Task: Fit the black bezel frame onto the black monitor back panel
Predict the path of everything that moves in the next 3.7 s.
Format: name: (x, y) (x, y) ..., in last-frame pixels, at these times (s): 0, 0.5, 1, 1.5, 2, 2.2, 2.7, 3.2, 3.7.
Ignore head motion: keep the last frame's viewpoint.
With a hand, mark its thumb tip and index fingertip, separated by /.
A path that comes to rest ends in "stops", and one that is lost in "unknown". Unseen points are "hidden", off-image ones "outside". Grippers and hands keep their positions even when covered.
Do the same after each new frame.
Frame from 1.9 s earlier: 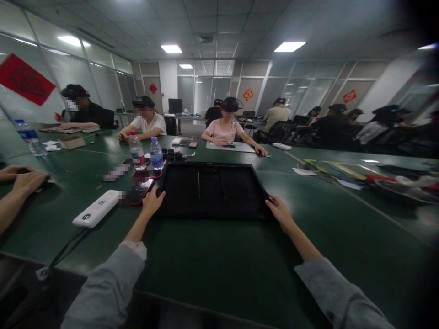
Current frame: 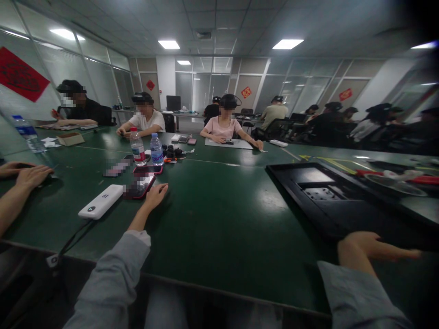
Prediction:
black bezel frame: hidden hidden (329, 170) (250, 172) (211, 185) (210, 184) (208, 186) (209, 190) (209, 190)
left hand: (211, 185)/(213, 184) (211, 186)/(213, 185) (211, 186)/(213, 186) (211, 183)/(205, 176) (208, 182)/(208, 183) (206, 183)/(207, 184) (203, 188)/(200, 188) stops

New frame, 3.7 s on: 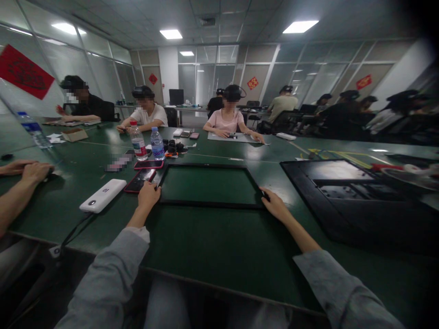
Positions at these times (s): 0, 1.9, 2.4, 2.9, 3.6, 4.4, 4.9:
black bezel frame: (209, 185) (206, 184) (211, 176) (207, 154) (216, 163) (217, 173) (214, 176)
black monitor back panel: (352, 200) hidden hidden (320, 193) (213, 180) stops
left hand: (204, 185)/(202, 184) (221, 195)/(216, 192) (222, 188)/(216, 187) (217, 179)/(213, 180) (222, 184)/(216, 182) (225, 195)/(219, 190) (223, 195)/(217, 190)

